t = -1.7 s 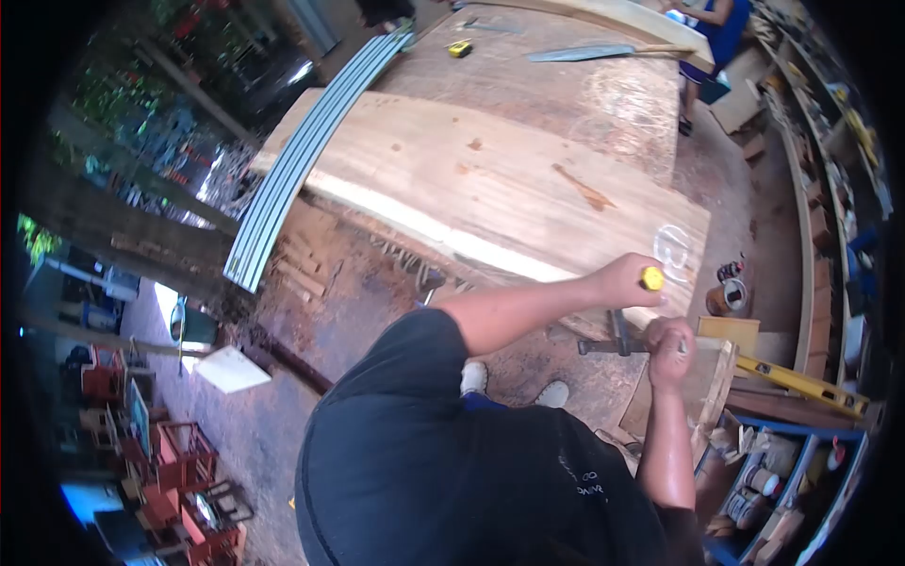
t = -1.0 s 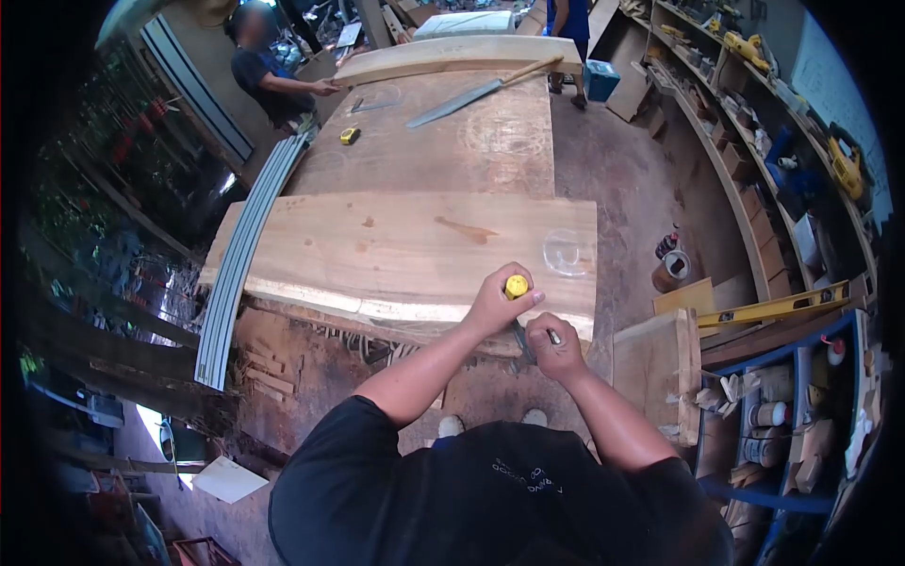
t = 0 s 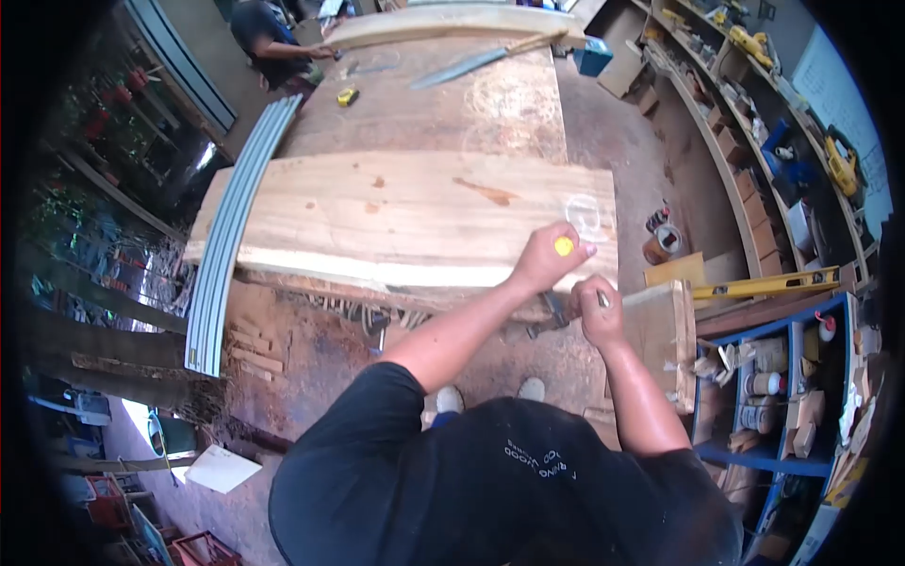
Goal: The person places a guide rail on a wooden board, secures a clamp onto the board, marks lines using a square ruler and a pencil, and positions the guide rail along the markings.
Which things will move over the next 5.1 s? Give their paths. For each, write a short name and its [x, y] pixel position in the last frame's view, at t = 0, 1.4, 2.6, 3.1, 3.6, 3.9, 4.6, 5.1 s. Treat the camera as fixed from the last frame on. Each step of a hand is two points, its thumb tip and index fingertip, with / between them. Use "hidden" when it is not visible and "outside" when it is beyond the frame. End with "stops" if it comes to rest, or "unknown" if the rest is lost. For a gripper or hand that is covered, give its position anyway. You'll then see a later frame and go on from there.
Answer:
silver guide rail with black stripes: [231, 212] [231, 212] [221, 252] [234, 247] [229, 259] [224, 260] [212, 252] [199, 216]
left hand: [591, 250]/[572, 252] [418, 407]/[404, 394] [260, 497]/[262, 500] [193, 432]/[196, 434] [80, 419]/[83, 416] [75, 384]/[79, 386] [150, 278]/[158, 274] [175, 222]/[182, 219]
right hand: [584, 287]/[579, 300] [561, 312]/[557, 307] [221, 303]/[228, 309] [223, 307]/[233, 306] [210, 316]/[226, 318] [208, 317]/[223, 318] [208, 323]/[220, 323] [182, 326]/[187, 332]

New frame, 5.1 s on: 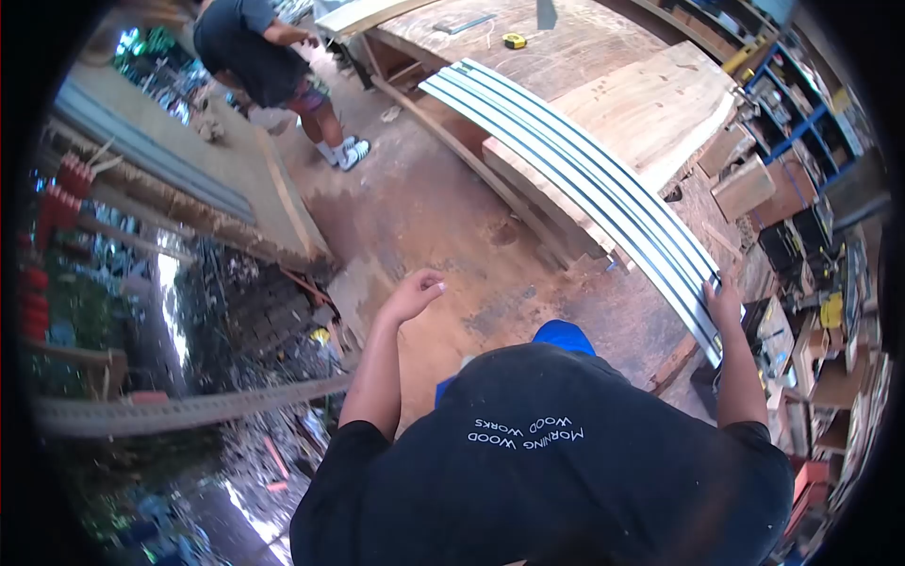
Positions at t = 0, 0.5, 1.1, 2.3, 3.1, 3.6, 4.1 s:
silver guide rail with black stripes: [587, 177] [575, 154] [514, 68] [491, 52] [471, 68] [461, 61] [551, 91]
left hand: [445, 286]/[443, 278] [479, 171]/[484, 164] [462, 74]/[470, 72] [520, 108]/[555, 109] [457, 144]/[471, 155] [486, 133]/[500, 146] [633, 193]/[654, 205]
right hand: [708, 285]/[718, 276] [671, 234]/[685, 227] [576, 168]/[586, 167] [477, 124]/[484, 132] [412, 209]/[416, 218] [369, 253]/[369, 275] [335, 208]/[352, 219]

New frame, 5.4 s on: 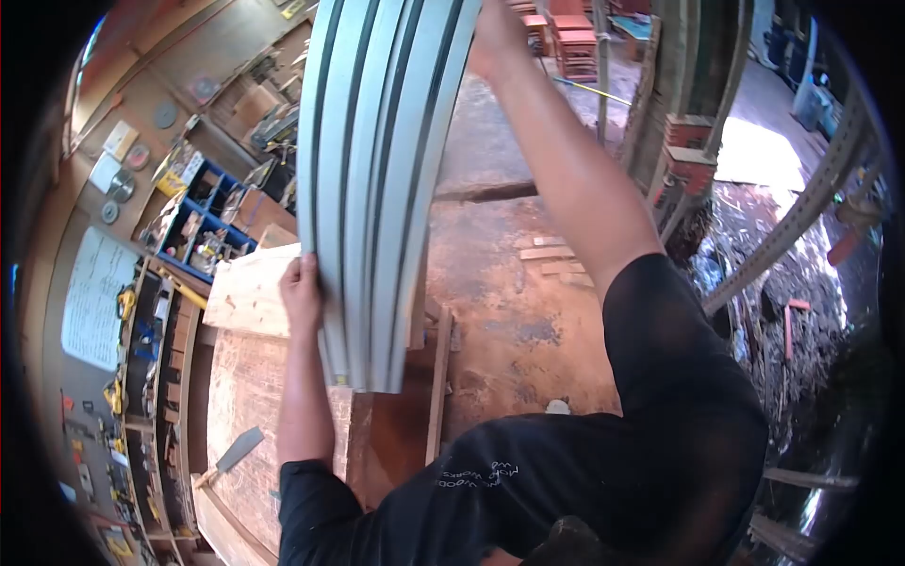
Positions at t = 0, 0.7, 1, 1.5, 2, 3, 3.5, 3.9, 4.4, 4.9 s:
silver guide rail with black stripes: [375, 141] [312, 198] [324, 248] [332, 274] [365, 295] [371, 319] stops
left hand: [309, 256]/[318, 267] [292, 248]/[311, 246] [296, 283]/[314, 288] [306, 294]/[319, 303] [348, 298]/[354, 303] [358, 315]/[351, 293] stops
right hand: outside [562, 354]/[569, 356] [429, 296]/[422, 299] [395, 397]/[395, 401] [385, 386]/[386, 380] [389, 360]/[392, 354] stops

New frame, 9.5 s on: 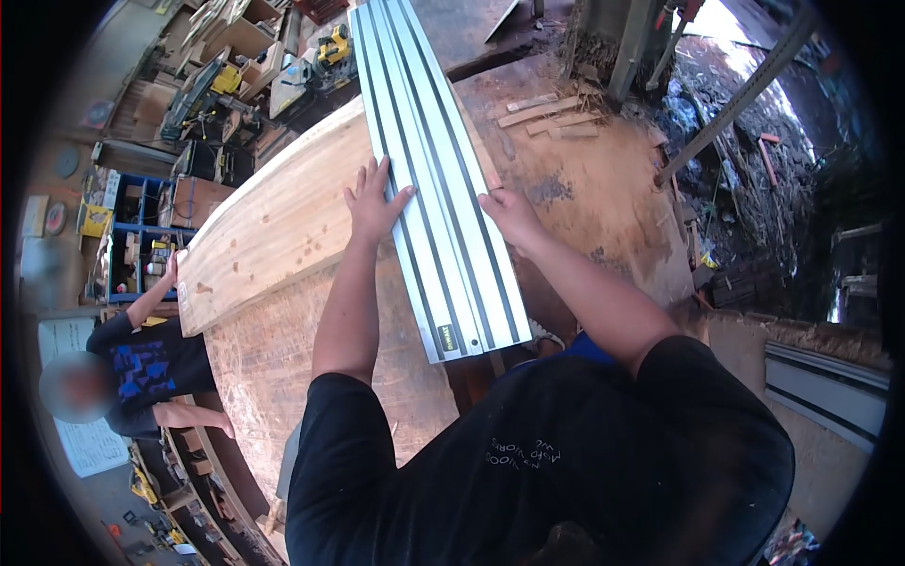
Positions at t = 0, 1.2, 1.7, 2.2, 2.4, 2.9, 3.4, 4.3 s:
silver guide rail with black stripes: [431, 167] [435, 174] [427, 151] [419, 132] [419, 127] [416, 110] stops
left hand: [412, 189]/[383, 159] [411, 190]/[387, 157] [411, 190]/[386, 157] [411, 191]/[368, 165] stops
right hand: [481, 197]/[487, 215] [486, 191]/[482, 213] [493, 169]/[507, 183] [445, 59]/[441, 64] [436, 59]/[432, 63] stops

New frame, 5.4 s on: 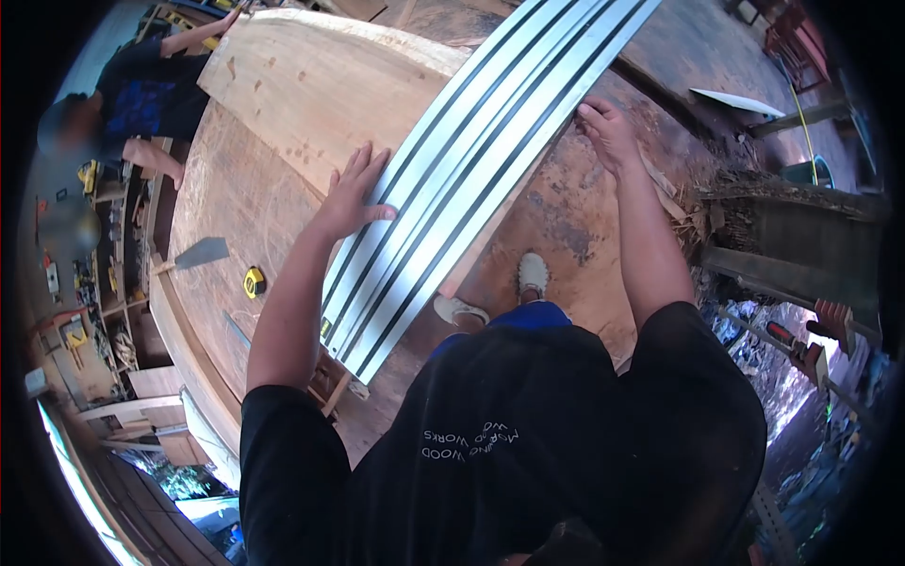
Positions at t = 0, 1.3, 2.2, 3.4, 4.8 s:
silver guide rail with black stripes: [474, 156] [475, 158] [397, 159] [325, 136] [325, 136]
metal try square: [238, 330] [238, 330] [238, 330] [224, 324] [465, 219]
wooden pencil: hidden [257, 322] [257, 322] [249, 324] [440, 295]
left hand: [395, 216]/[384, 151] [385, 225]/[367, 186] [302, 263]/[288, 261] [222, 333]/[215, 327] [389, 294]/[402, 278]
right hand: [580, 109]/[574, 104] [581, 129]/[585, 123] [501, 83]/[514, 72] [262, 330]/[260, 324] [420, 295]/[412, 297]

